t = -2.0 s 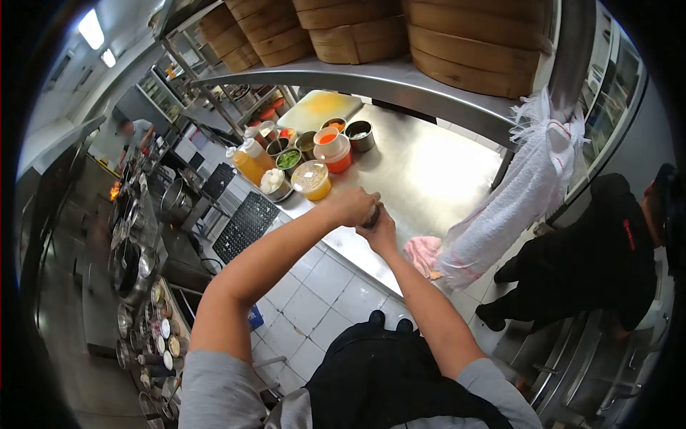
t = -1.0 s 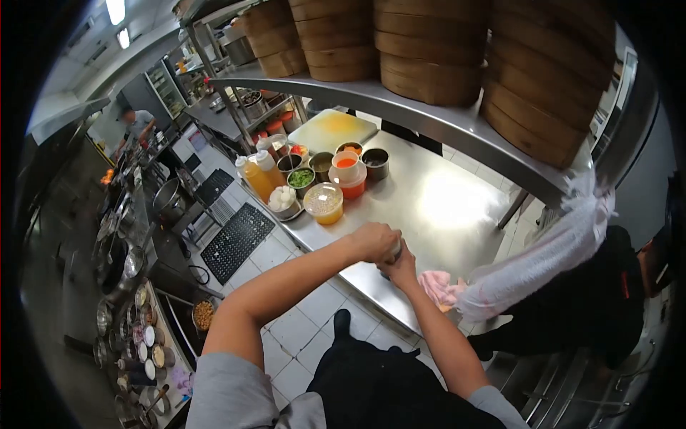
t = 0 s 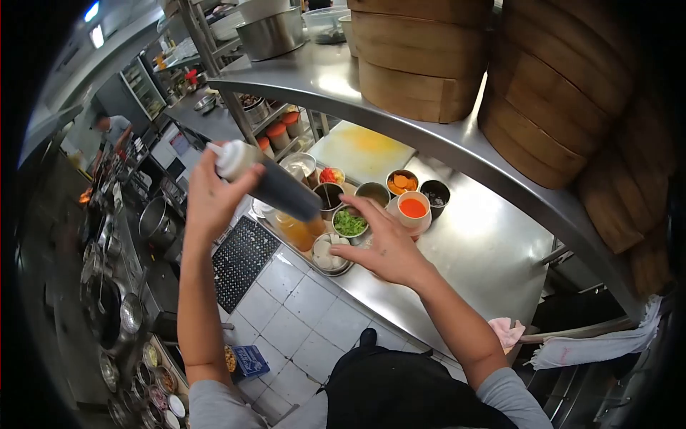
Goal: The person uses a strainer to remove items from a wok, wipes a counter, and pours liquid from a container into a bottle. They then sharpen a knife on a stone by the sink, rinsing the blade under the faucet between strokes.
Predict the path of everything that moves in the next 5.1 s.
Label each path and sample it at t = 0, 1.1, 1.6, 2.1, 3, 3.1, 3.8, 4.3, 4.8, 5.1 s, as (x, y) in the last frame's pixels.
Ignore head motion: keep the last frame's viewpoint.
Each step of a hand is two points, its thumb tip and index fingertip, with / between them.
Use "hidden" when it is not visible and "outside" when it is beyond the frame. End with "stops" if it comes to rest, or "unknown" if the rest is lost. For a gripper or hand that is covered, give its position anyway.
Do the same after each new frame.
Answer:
squeeze bottle of dark sauce: (270, 182) (282, 184) (304, 182) hidden hidden hidden hidden hidden hidden hidden
left hand: (262, 169)/(241, 154) (284, 182)/(268, 166) (277, 168)/(270, 163) (549, 382)/(552, 378) (612, 393)/(620, 388) (615, 383)/(622, 377) (618, 362)/(621, 354) (611, 348)/(615, 335) (602, 369)/(609, 353) (601, 370)/(608, 357)
right hand: (338, 256)/(349, 199) (427, 314)/(435, 301) (460, 339)/(466, 325) (526, 427)/(523, 420) outside outside outside outside (614, 345)/(611, 344) (605, 327)/(602, 327)

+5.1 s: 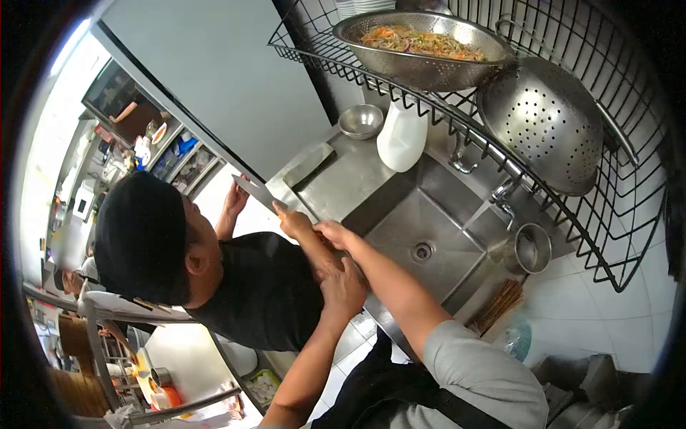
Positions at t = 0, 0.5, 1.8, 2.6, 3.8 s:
knife with yellow handle: (274, 206) (286, 208) (450, 278) (443, 274) (456, 247)
left hand: (356, 280)/(340, 259) (356, 296)/(337, 273) (450, 234)/(449, 242) (476, 226)/(474, 234) (487, 205)/(485, 213)
right hand: (311, 226)/(309, 234) (315, 234)/(311, 240) (432, 334)/(434, 330) (447, 280)/(438, 284) (456, 231)/(451, 230)

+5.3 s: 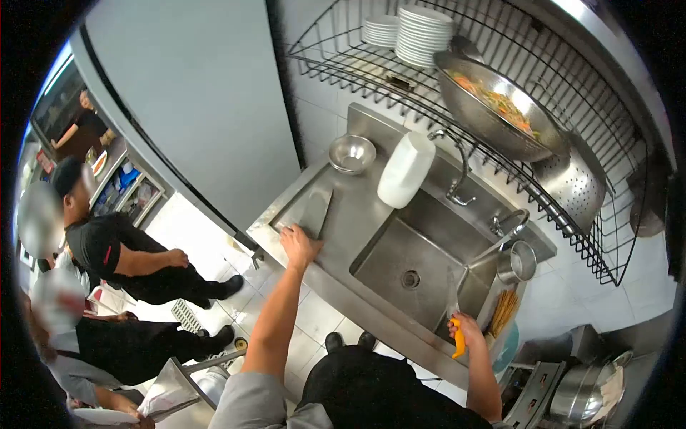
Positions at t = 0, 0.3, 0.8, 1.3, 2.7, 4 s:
knife with yellow handle: (454, 311) (453, 315) (451, 318) (456, 310) (461, 270) (450, 311)
gray sharpening stone: (314, 213) (388, 249) (485, 254) hidden (301, 205) (305, 201)
left hand: (317, 244)/(295, 229) (391, 270)/(374, 249) (503, 262)/(486, 246) (499, 259)/(495, 247) (291, 229)/(281, 213) (337, 256)/(330, 238)
right hand: (456, 311)/(453, 318) (455, 316)/(449, 323) (453, 318)/(447, 326) (456, 296)/(451, 303) (461, 263)/(456, 271) (445, 297)/(442, 303)

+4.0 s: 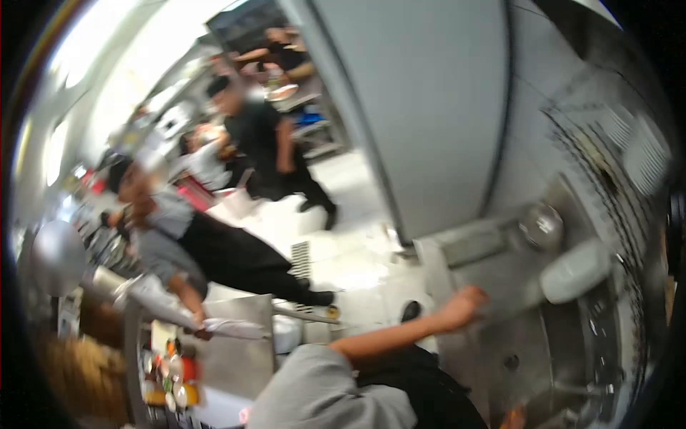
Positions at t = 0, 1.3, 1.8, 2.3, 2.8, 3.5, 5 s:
knife with yellow handle: (514, 416) (485, 262) (482, 263) (481, 259) (485, 253) (472, 285) (468, 299)
left hand: (481, 317)/(486, 298) (482, 253)/(484, 229) (480, 255)/(481, 232) (482, 257)/(482, 228) (482, 249)/(486, 224) (475, 278)/(477, 243) (469, 286)/(467, 260)
right hand: (522, 402)/(516, 405) (482, 272)/(480, 278) (481, 277)/(479, 282) (480, 275)/(478, 281) (482, 265)/(481, 275) (474, 290)/(473, 297) (472, 304)/(470, 310)

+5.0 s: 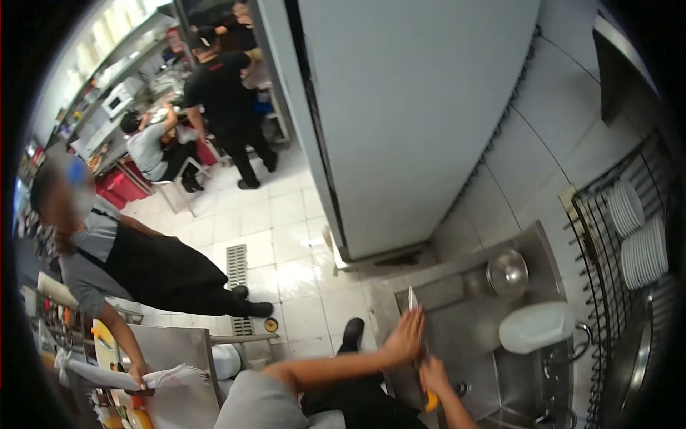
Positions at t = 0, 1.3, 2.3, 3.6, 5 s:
knife with yellow handle: (421, 349) (440, 296) (443, 301) (423, 343) (454, 286)
left hand: (423, 337)/(423, 309) (439, 301)/(446, 264) (443, 295)/(449, 268) (430, 329)/(432, 304) (457, 315)/(457, 314)
right hand: (425, 353)/(422, 358) (434, 307)/(431, 314) (440, 309)/(438, 321) (425, 347)/(424, 350) (460, 304)/(460, 301)

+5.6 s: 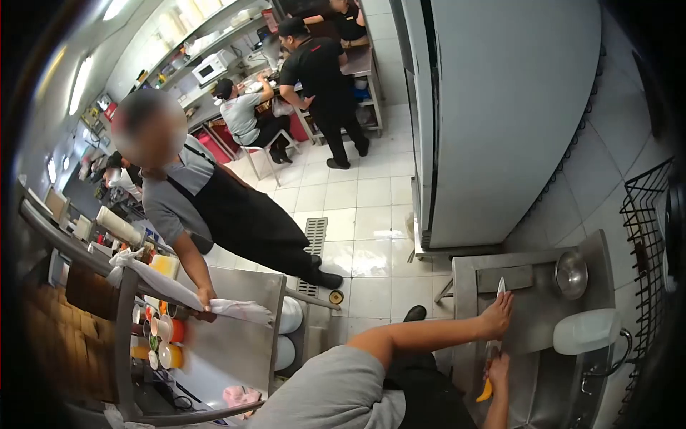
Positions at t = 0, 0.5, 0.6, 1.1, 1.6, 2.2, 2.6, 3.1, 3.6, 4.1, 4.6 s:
knife with yellow handle: (495, 341) (488, 338) (496, 321) (483, 336) (478, 336) (494, 324) (481, 335) (480, 330) (490, 319) (511, 286) (509, 286)
left hand: (500, 335)/(511, 305) (494, 334)/(501, 302) (501, 318)/(508, 287) (493, 320)/(497, 296) (485, 320)/(492, 296) (499, 311)/(504, 287) (487, 322)/(493, 295) (489, 313)/(495, 290) (498, 305)/(504, 280) (512, 288)/(520, 252) (507, 296)/(519, 254)
right hand: (496, 348)/(491, 358) (491, 345)/(484, 351) (496, 328)/(492, 334) (485, 342)/(483, 345) (480, 343)/(478, 345) (493, 332)/(490, 338) (485, 340)/(483, 344) (483, 340)/(480, 340) (488, 329)/(486, 332) (507, 292)/(504, 301) (504, 306)/(501, 313)

